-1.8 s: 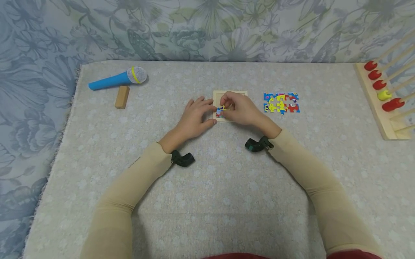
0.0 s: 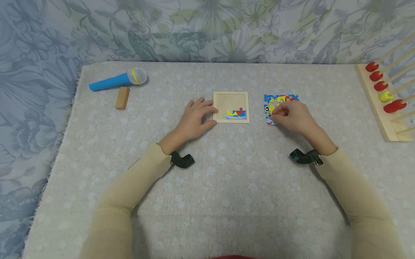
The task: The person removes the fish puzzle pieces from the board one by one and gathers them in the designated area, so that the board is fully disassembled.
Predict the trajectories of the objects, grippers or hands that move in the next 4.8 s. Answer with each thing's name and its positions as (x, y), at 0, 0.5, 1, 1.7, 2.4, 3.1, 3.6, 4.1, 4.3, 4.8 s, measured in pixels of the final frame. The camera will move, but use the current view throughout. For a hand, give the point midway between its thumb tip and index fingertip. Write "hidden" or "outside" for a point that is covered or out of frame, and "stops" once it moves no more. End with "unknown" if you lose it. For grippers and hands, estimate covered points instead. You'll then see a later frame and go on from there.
yellow and pale blue puzzle piece: (231, 114) (231, 114) (231, 114) (231, 114) (230, 114) (239, 113) (276, 116) (280, 120) stops
right hand: (267, 117) (267, 117) (267, 118) (263, 115) (224, 116) (235, 110) (273, 113) (278, 118) (279, 118) (281, 116)

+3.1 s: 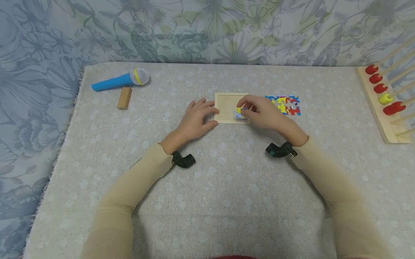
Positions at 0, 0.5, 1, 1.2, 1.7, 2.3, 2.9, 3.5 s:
yellow and pale blue puzzle piece: (240, 114) (277, 117) (281, 121) (281, 121) (280, 120) hidden hidden hidden
red and blue corner puzzle piece: (242, 114) (242, 114) (242, 114) (242, 114) (242, 114) (242, 114) (243, 114) (259, 108)
right hand: (236, 110) (274, 114) (279, 119) (280, 119) (282, 117) (237, 112) (235, 117) (247, 109)

